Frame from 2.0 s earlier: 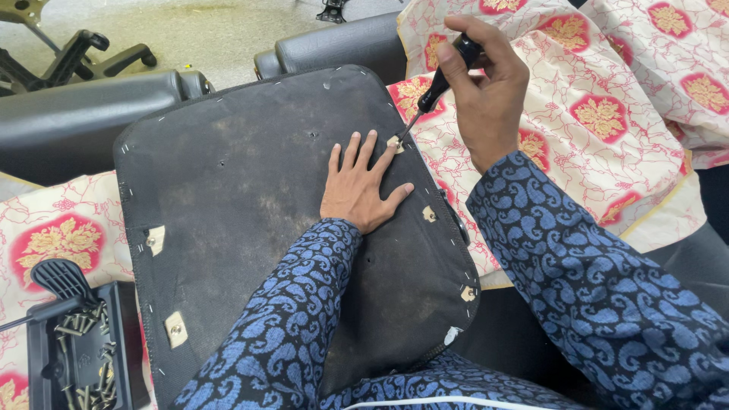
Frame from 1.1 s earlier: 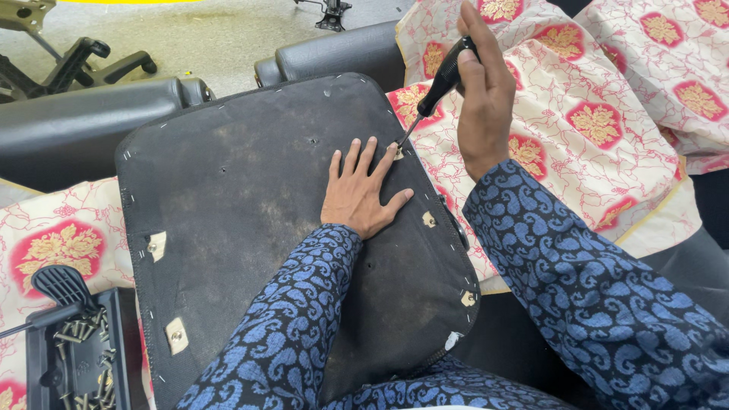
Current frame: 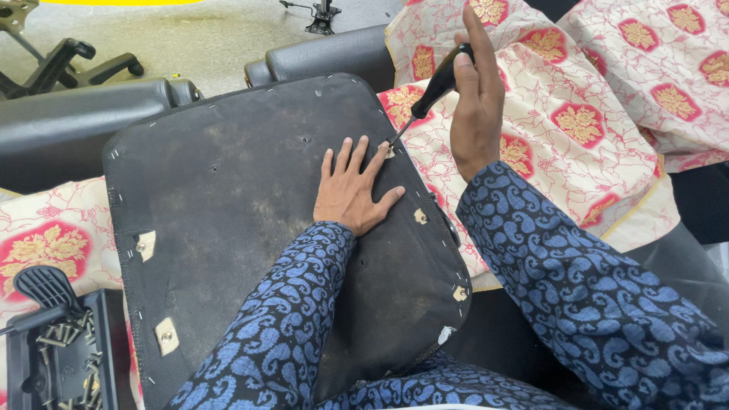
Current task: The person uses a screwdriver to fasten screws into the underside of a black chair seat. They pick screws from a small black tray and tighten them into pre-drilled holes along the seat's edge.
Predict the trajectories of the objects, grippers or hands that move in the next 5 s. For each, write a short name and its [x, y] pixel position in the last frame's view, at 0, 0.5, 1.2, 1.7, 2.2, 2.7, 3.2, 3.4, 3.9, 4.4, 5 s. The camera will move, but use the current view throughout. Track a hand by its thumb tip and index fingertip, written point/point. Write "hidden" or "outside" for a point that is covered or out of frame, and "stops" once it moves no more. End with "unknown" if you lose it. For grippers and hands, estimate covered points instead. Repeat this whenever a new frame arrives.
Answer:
black-handled screwdriver: [431, 97] [425, 99] [428, 98] [426, 100] [423, 101] [422, 100] [418, 100] [416, 104] [429, 105] [423, 96] [417, 91]
left hand: [402, 190]/[383, 142] [403, 191]/[383, 142] [402, 192]/[384, 144] [439, 118]/[422, 88] [437, 114]/[411, 66] [434, 115]/[401, 57] [430, 116]/[393, 53] [427, 117]/[394, 54] [408, 163]/[382, 125] [396, 179]/[392, 148] [391, 182]/[383, 139]
right hand: [460, 53]/[466, 15] [434, 58]/[436, 35] [434, 58]/[439, 30] [432, 68]/[437, 41] [427, 74]/[433, 41] [428, 70]/[436, 29] [424, 69]/[432, 23] [419, 74]/[420, 38] [428, 68]/[435, 44] [432, 49]/[431, 28] [433, 49]/[431, 23]

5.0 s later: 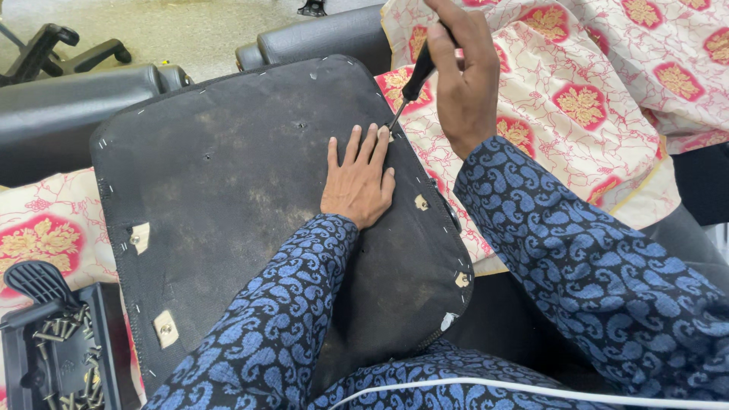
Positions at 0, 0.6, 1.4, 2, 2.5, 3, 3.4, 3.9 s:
right hand: [434, 33]/[432, 4] [422, 31]/[422, 2] [436, 38]/[441, 10] [440, 31]/outside [450, 30]/outside [451, 30]/outside [431, 42]/[440, 16] [422, 44]/[432, 14]

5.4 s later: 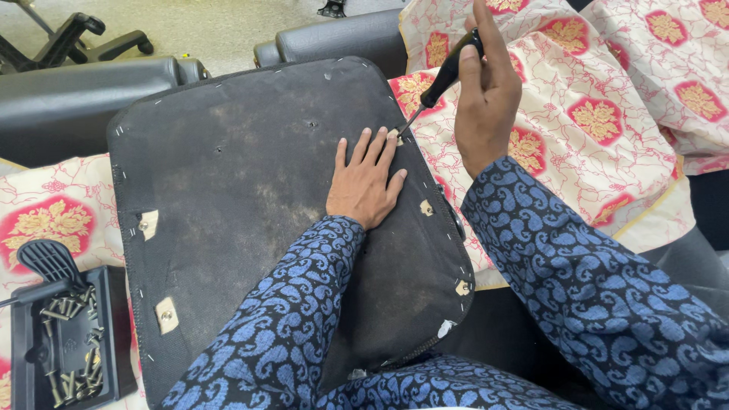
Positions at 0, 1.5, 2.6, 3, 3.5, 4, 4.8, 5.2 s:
right hand: [468, 48]/[480, 4] [449, 54]/[465, 16] [446, 49]/[460, 16] [456, 42]/[467, 7] [462, 46]/[469, 5] [454, 59]/[454, 28] [445, 51]/[459, 13] [466, 47]/[473, 1]

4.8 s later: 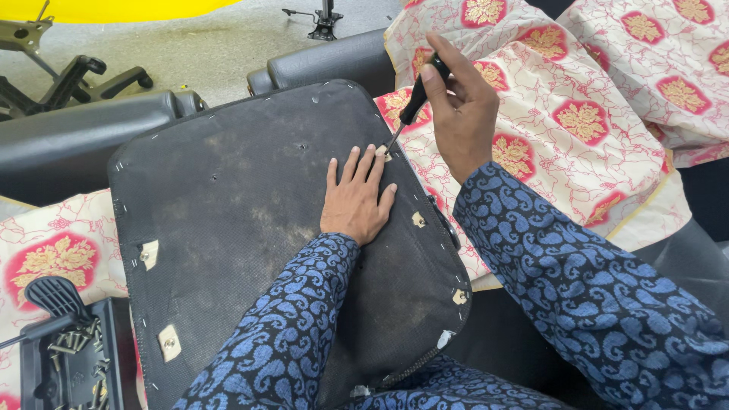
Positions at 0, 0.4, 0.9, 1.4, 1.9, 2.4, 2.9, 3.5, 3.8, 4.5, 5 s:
right hand: [424, 72]/[434, 36] [442, 67]/[445, 25] [437, 68]/[438, 27] [433, 65]/[434, 39] [427, 67]/[429, 41] [422, 68]/[428, 48] [424, 70]/[434, 50] [429, 70]/[434, 52] [447, 73]/[459, 32] [427, 73]/[438, 37] [430, 69]/[437, 31]

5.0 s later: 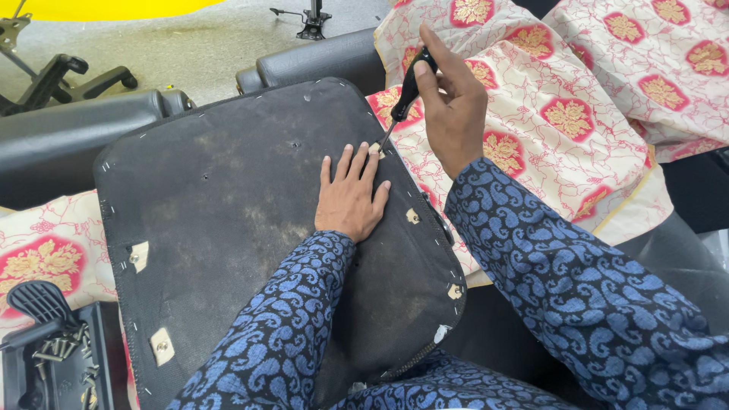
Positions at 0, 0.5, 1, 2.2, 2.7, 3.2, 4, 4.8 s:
black-handled screwdriver: [407, 99] [409, 101] [414, 101] [412, 99] [415, 97] [413, 100] [407, 94] [459, 136]
right hand: [419, 67]/[425, 29] [424, 68]/[435, 27] [437, 72]/[442, 26] [424, 70]/[433, 28] [430, 67]/[436, 24] [423, 64]/[430, 31] [420, 59]/[424, 19] [497, 121]/[510, 118]

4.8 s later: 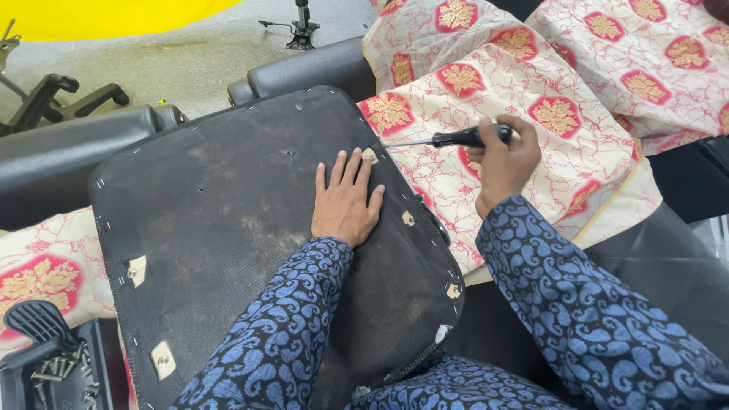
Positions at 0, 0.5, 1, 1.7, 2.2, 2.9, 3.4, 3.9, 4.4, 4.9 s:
black-handled screwdriver: [448, 139] [456, 182] [436, 196] stops
small metal screw: hidden hidden hidden hidden hidden hidden hidden outside [143, 282] [343, 241]
left hand: [380, 189]/[365, 155] [382, 191]/[364, 158] [381, 194]/[364, 161] [331, 221]/[318, 200] [121, 307]/[121, 298] outside outside outside [138, 285]/[137, 278] [344, 242]/[343, 234]
right hand: [483, 122]/[496, 119] [469, 205]/[483, 195] [467, 210]/[477, 210] [421, 193]/[430, 207] [201, 283]/[200, 286] outside outside outside [153, 294]/[155, 286] [353, 241]/[350, 230]

